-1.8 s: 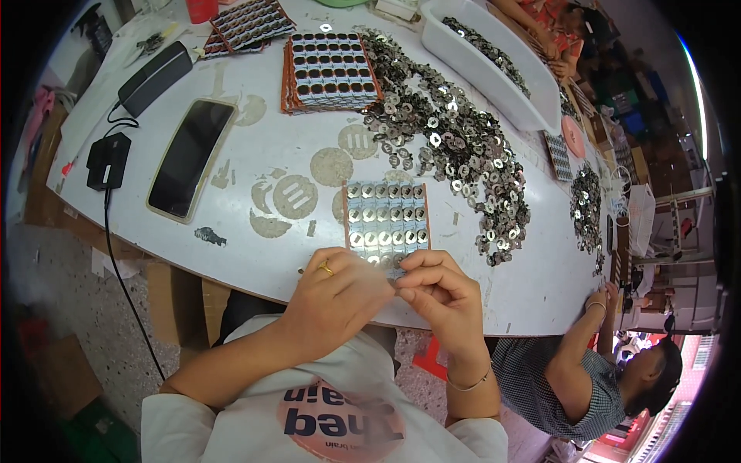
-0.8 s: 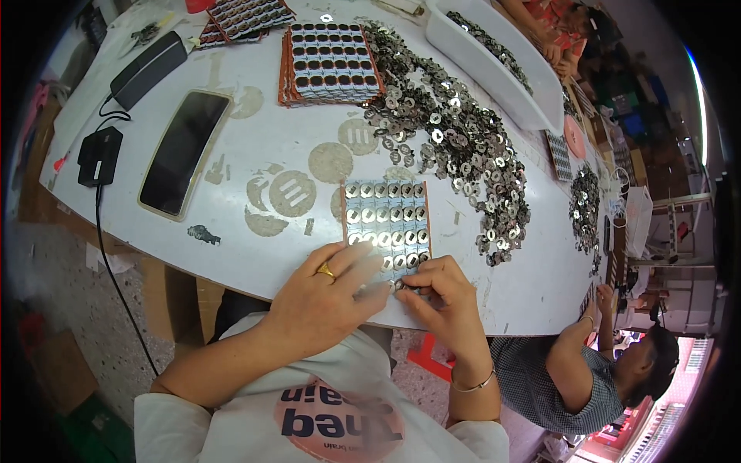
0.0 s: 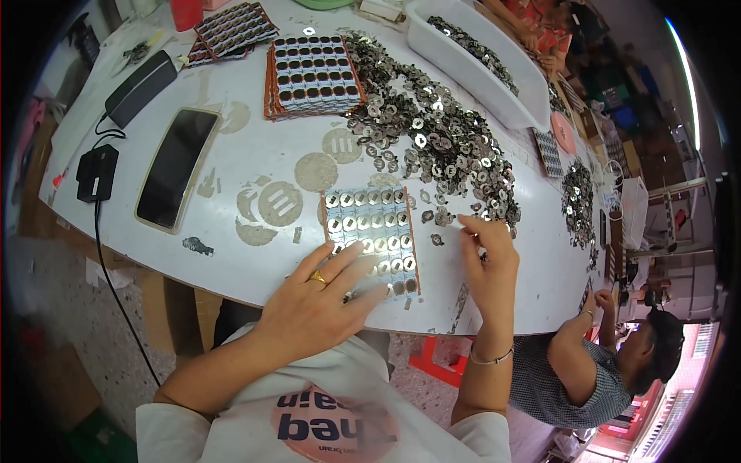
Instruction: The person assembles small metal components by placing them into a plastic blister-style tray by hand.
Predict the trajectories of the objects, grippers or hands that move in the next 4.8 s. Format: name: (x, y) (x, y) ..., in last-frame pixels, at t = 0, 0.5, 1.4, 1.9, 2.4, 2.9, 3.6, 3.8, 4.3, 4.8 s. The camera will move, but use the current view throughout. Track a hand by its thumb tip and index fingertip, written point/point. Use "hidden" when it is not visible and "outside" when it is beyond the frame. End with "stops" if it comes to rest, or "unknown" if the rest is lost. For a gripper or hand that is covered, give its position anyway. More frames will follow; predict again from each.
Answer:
blue and orange tray filled with metal discs: (370, 241) (367, 242) (367, 242) (367, 242) (367, 242) (367, 242) (367, 242) (367, 242) (367, 242) (295, 200)
small metal disc: hidden (415, 221) (395, 290) (395, 289) (397, 290) (397, 290) (397, 290) (397, 290) (397, 290) hidden
small metal disc: hidden hidden (435, 240) (435, 240) (436, 236) (436, 262) (411, 285) (410, 287) (408, 288) hidden
left hand: (356, 309)/(377, 292) (357, 315)/(373, 293) (354, 315)/(384, 294) (353, 315)/(381, 296) (352, 315)/(381, 295) (356, 313)/(381, 293) (353, 317)/(382, 294) (354, 315)/(383, 294) (358, 321)/(383, 294) (217, 253)/(246, 225)
right hand: (470, 235)/(466, 215) (425, 225)/(422, 207) (402, 295)/(402, 285) (410, 292)/(411, 277) (440, 254)/(442, 240) (440, 268)/(438, 259) (409, 293)/(412, 282) (409, 295)/(415, 284) (407, 319)/(409, 288) (407, 263)/(416, 224)

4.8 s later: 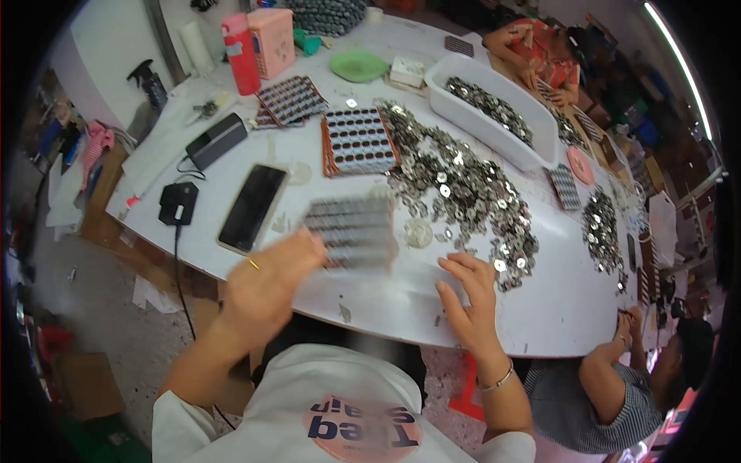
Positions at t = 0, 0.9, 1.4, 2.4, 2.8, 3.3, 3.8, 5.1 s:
blue and orange tray filled with metal discs: (350, 234) (292, 95) stops
blue and orange tray with dark slots: (359, 138) (369, 127) (405, 288) (410, 296) (418, 298) stops
small metal disc: hidden hidden hidden hidden (418, 206) (412, 259) (396, 273) hidden
left hand: (291, 268)/(317, 247) (302, 126)/(320, 102) (332, 156)/(343, 134) (384, 326)/(389, 304) (394, 325)/(392, 304) (389, 285)/(395, 259) (391, 293)/(390, 276) (392, 327)/(390, 302)
right hand: (436, 290)/(441, 256) (392, 188)/(379, 159) (425, 344)/(419, 328) (461, 228)/(451, 212) (428, 227)/(418, 208) (416, 255)/(412, 242) (403, 277)/(399, 264) (441, 264)/(438, 247)

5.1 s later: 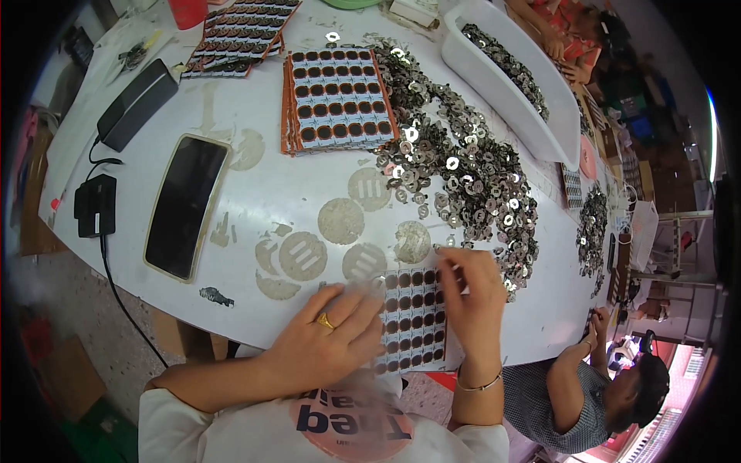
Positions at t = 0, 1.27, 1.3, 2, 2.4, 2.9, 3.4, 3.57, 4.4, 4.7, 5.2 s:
small metal disc: (438, 249) (379, 283) (379, 283) (381, 285) hidden hidden hidden hidden hidden hidden hidden
small metal disc: hidden hidden hidden hidden hidden hidden hidden hidden (434, 258) (418, 291) (411, 290)
left hand: (371, 346)/(370, 323) (373, 333)/(371, 313) (372, 333)/(371, 313) (365, 333)/(366, 316) (365, 332)/(369, 322) (373, 330)/(367, 325) (375, 331)/(367, 329) (373, 331)/(367, 327) (370, 334)/(386, 312) stops
right hand: (435, 276)/(435, 257) (394, 289)/(394, 276) (393, 289)/(394, 275) (393, 296)/(395, 281) (456, 257)/(447, 236) (412, 293)/(405, 282) (403, 301)/(409, 284) (403, 303)/(406, 285) (434, 268)/(431, 247) (426, 302)/(422, 287) (413, 296)/(413, 285)

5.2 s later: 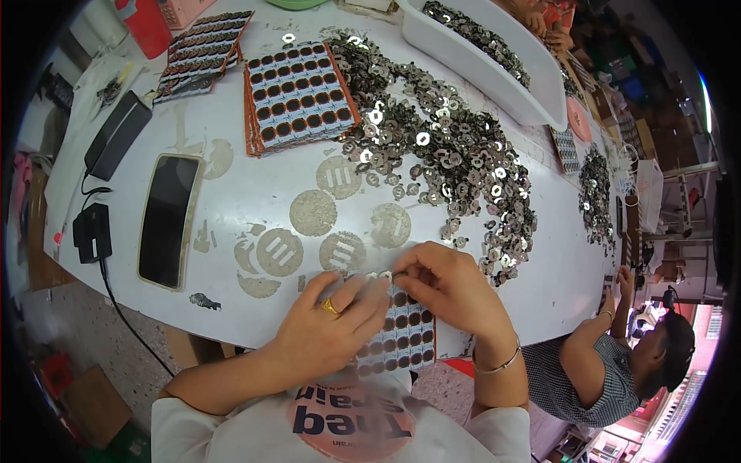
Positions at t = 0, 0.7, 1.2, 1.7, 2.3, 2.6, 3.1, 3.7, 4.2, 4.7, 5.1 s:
small metal disc: hidden (446, 233) (442, 254) (412, 283) (412, 274) stops
small metal disc: hidden hidden hidden hidden hidden hidden (466, 236) (432, 269) (413, 307) (416, 270) (417, 268)
left hand: (364, 323)/(377, 303) (366, 326)/(377, 305) (361, 325)/(375, 305) (369, 326)/(384, 292) (372, 326)/(379, 300) (370, 327)/(380, 300) (371, 328)/(380, 302) (380, 320)/(393, 290) (390, 325)/(393, 310) (379, 344)/(378, 311) (380, 348)/(379, 313)
right hand: (403, 283)/(402, 271) (444, 259)/(444, 242) (441, 264)/(445, 254) (407, 296)/(409, 280) (413, 280)/(415, 269) (411, 280)/(419, 268) (462, 253)/(464, 236) (446, 266)/(438, 244) (422, 303)/(419, 294) (424, 269)/(418, 261) (423, 273)/(428, 263)

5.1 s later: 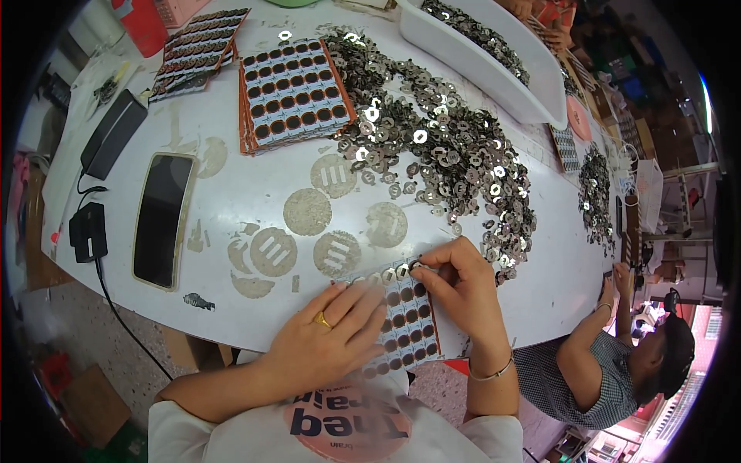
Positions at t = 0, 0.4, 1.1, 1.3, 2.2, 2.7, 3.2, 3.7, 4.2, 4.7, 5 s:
small metal disc: hidden (459, 242) (460, 248) (443, 280) (360, 296) hidden hidden hidden hidden hidden hidden
small metal disc: hidden hidden hidden hidden (442, 241) (442, 241) (443, 232) (374, 292) (374, 295) (373, 298) hidden
left hand: (377, 349)/(375, 313) (372, 350)/(378, 315) (380, 334)/(388, 295) (364, 331)/(363, 283) (366, 334)/(355, 274) (366, 333)/(354, 277) (362, 336)/(356, 301) (365, 338)/(351, 305) (365, 351)/(354, 305) (365, 353)/(352, 304) (367, 349)/(370, 303)
right hand: (420, 273)/(425, 263) (420, 288)/(423, 271) (470, 249)/(475, 234) (450, 277)/(443, 263) (373, 301)/(369, 293) (368, 308)/(367, 293) (451, 249)/(445, 230) (384, 299)/(381, 289) (379, 306)/(384, 293) (379, 309)/(383, 294) (445, 256)/(447, 238)

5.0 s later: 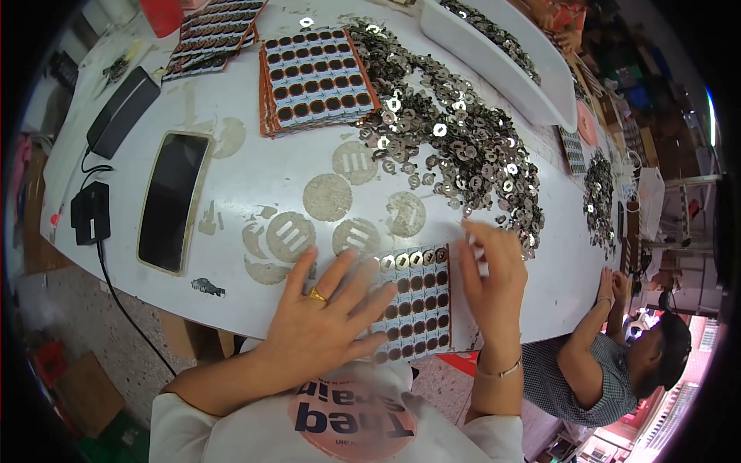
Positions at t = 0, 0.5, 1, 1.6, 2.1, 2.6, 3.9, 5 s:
small metal disc: (467, 222) (442, 261) (395, 283) hidden hidden hidden hidden hidden
small metal disc: hidden hidden hidden hidden (445, 203) (404, 302) (408, 283) (405, 279)
left hand: (377, 340)/(383, 292) (377, 338)/(382, 295) (379, 338)/(376, 301) (377, 335)/(384, 297) (374, 334)/(385, 293) (385, 326)/(385, 302) (382, 332)/(385, 295) (377, 323)/(389, 289)
right hand: (457, 248)/(461, 229) (446, 261)/(440, 248) (405, 292)/(404, 276) (433, 254)/(435, 243) (454, 216)/(456, 192) (414, 306)/(416, 289) (414, 289)/(414, 276) (451, 230)/(439, 203)

